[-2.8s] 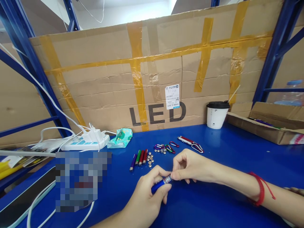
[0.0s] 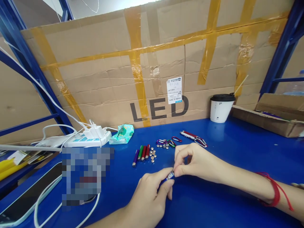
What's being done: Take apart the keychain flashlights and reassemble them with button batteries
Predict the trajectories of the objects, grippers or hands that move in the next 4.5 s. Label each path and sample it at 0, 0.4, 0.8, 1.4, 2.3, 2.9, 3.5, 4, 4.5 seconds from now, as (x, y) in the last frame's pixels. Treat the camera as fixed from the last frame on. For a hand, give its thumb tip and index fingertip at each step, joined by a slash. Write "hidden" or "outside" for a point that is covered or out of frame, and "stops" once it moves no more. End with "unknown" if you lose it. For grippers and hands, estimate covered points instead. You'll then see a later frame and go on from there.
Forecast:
blue keychain flashlight body: (167, 178) (168, 174) (163, 179) (162, 177) (164, 174) (165, 171) (161, 166) (162, 169) (164, 171)
left hand: (172, 176)/(181, 184) (171, 175)/(176, 177) (171, 175)/(172, 177) (172, 169)/(172, 171) (172, 169)/(172, 170) (167, 171)/(171, 166) (165, 163)/(166, 161) (166, 167)/(169, 164) (172, 170)/(176, 171)
right hand: (170, 175)/(175, 175) (167, 171)/(178, 172) (166, 167)/(178, 170) (166, 163)/(177, 169) (165, 161)/(176, 167) (165, 167)/(176, 177) (168, 166)/(168, 159) (169, 167)/(168, 164) (168, 168)/(170, 166)

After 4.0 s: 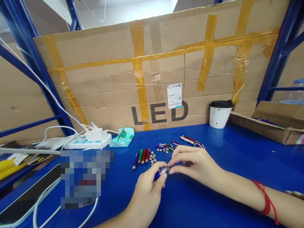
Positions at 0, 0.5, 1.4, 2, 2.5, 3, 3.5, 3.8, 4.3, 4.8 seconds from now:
blue keychain flashlight body: (161, 172) (164, 174) (166, 177) (168, 176) (169, 180) (167, 175) (162, 181) (162, 181) (161, 178) (162, 180)
left hand: (166, 171)/(169, 168) (171, 174)/(175, 175) (172, 177)/(175, 178) (166, 168)/(166, 189) (169, 170)/(165, 191) (168, 171)/(172, 183) (171, 176)/(171, 182) (171, 177)/(173, 177) (170, 176)/(174, 172) (174, 182)/(177, 173)
right hand: (169, 171)/(167, 168) (168, 171)/(170, 169) (166, 174)/(173, 173) (165, 177)/(174, 175) (166, 181)/(173, 176) (167, 174)/(174, 173) (169, 179)/(176, 178) (169, 178)/(177, 178) (169, 178)/(177, 178) (172, 181)/(175, 182)

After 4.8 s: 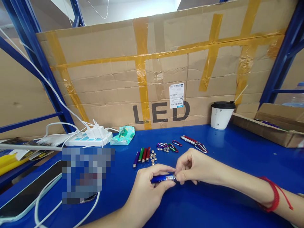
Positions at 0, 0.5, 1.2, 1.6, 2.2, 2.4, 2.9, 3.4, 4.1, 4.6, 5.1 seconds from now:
blue keychain flashlight body: (163, 179) (165, 181) (164, 181) (164, 181) (164, 181) (163, 179) (160, 172) (163, 173) (164, 177) (163, 180) (164, 181)
silver button battery: hidden hidden hidden hidden hidden hidden (169, 167) (171, 170) (173, 173) (173, 175) (173, 178)
left hand: (175, 181)/(178, 172) (177, 183)/(184, 178) (174, 182)/(178, 179) (175, 182)/(177, 180) (173, 180)/(170, 183) (174, 178)/(176, 177) (170, 167)/(170, 166) (173, 169)/(169, 173) (174, 174)/(171, 179) (173, 175)/(168, 179) (171, 177)/(171, 174)
right hand: (174, 180)/(176, 181) (175, 185)/(177, 193) (171, 181)/(176, 196) (173, 181)/(177, 196) (170, 175)/(182, 198) (171, 171)/(184, 196) (166, 170)/(171, 167) (169, 170)/(172, 168) (170, 176)/(174, 173) (170, 177)/(174, 175) (170, 178)/(174, 180)

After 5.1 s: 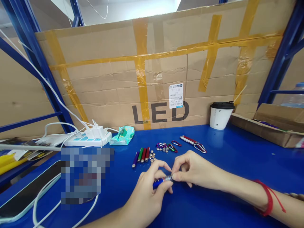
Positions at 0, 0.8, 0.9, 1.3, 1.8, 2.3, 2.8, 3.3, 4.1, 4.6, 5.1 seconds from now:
blue keychain flashlight body: (162, 181) (162, 178) (161, 178) (165, 180) (165, 178) (166, 176) (166, 176) (165, 175) (166, 176) (164, 178) (162, 181)
silver button battery: (172, 178) (170, 172) (169, 172) (172, 176) (171, 174) (171, 174) (171, 174) (171, 173) (171, 173) (171, 174) (170, 176)
left hand: (169, 177)/(170, 174) (171, 173)/(176, 182) (170, 173)/(174, 189) (171, 179)/(170, 194) (169, 177)/(171, 187) (169, 175)/(173, 183) (170, 176)/(174, 184) (168, 173)/(172, 183) (171, 175)/(174, 188) (171, 174)/(170, 193) (171, 176)/(171, 193)
right hand: (169, 178)/(173, 180) (165, 175)/(173, 177) (165, 175)/(173, 177) (168, 180)/(173, 178) (168, 178)/(174, 176) (170, 178)/(173, 178) (170, 179)/(173, 175) (168, 175)/(172, 173) (168, 176)/(174, 175) (168, 180)/(175, 177) (167, 182)/(174, 180)

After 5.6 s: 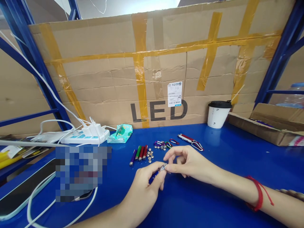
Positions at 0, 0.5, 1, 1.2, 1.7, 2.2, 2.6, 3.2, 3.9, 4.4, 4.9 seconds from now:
blue keychain flashlight body: (158, 172) (164, 175) (164, 179) (164, 178) (162, 176) (161, 175) (161, 174) (156, 167) (154, 165) (149, 166) (150, 171)
silver button battery: (165, 165) (171, 175) (171, 177) (170, 174) (169, 172) (169, 171) (167, 169) (164, 163) (170, 165) stops
left hand: (167, 167)/(166, 182) (170, 174)/(173, 187) (170, 175)/(172, 193) (170, 175)/(171, 192) (169, 173)/(168, 192) (169, 171)/(170, 188) (170, 170)/(168, 188) (163, 164)/(165, 169) (164, 161)/(156, 173) (163, 161)/(151, 172) (166, 167)/(150, 178)
right hand: (164, 171)/(165, 164) (170, 180)/(171, 175) (169, 183)/(175, 175) (169, 182)/(176, 174) (166, 177)/(176, 173) (165, 173)/(176, 171) (166, 174)/(174, 171) (165, 165)/(162, 158) (168, 159)/(162, 144) (171, 171)/(170, 161) (170, 170)/(168, 167)

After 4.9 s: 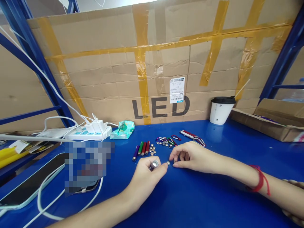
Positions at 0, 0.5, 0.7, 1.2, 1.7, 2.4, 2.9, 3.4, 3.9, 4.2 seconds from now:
blue keychain flashlight body: (153, 165) (160, 165) (162, 168) (157, 161) (154, 160) (158, 164) (159, 166) (155, 161) stops
silver button battery: (175, 161) (167, 156) (166, 161) hidden hidden hidden hidden hidden hidden hidden
left hand: (169, 161)/(153, 172) (169, 163)/(164, 170) (171, 165)/(166, 173) (167, 161)/(162, 170) (164, 158)/(157, 173) (170, 161)/(160, 174) (170, 165)/(165, 175) (165, 157)/(158, 171) (168, 159)/(158, 171) (168, 159)/(158, 172)
right hand: (172, 165)/(171, 162) (168, 156)/(166, 157) (166, 161)/(165, 163) (167, 161)/(164, 157) (168, 166)/(166, 164) (167, 162)/(169, 163) (170, 163)/(161, 165) (174, 143)/(169, 139) (167, 160)/(161, 141) (169, 154)/(163, 142)

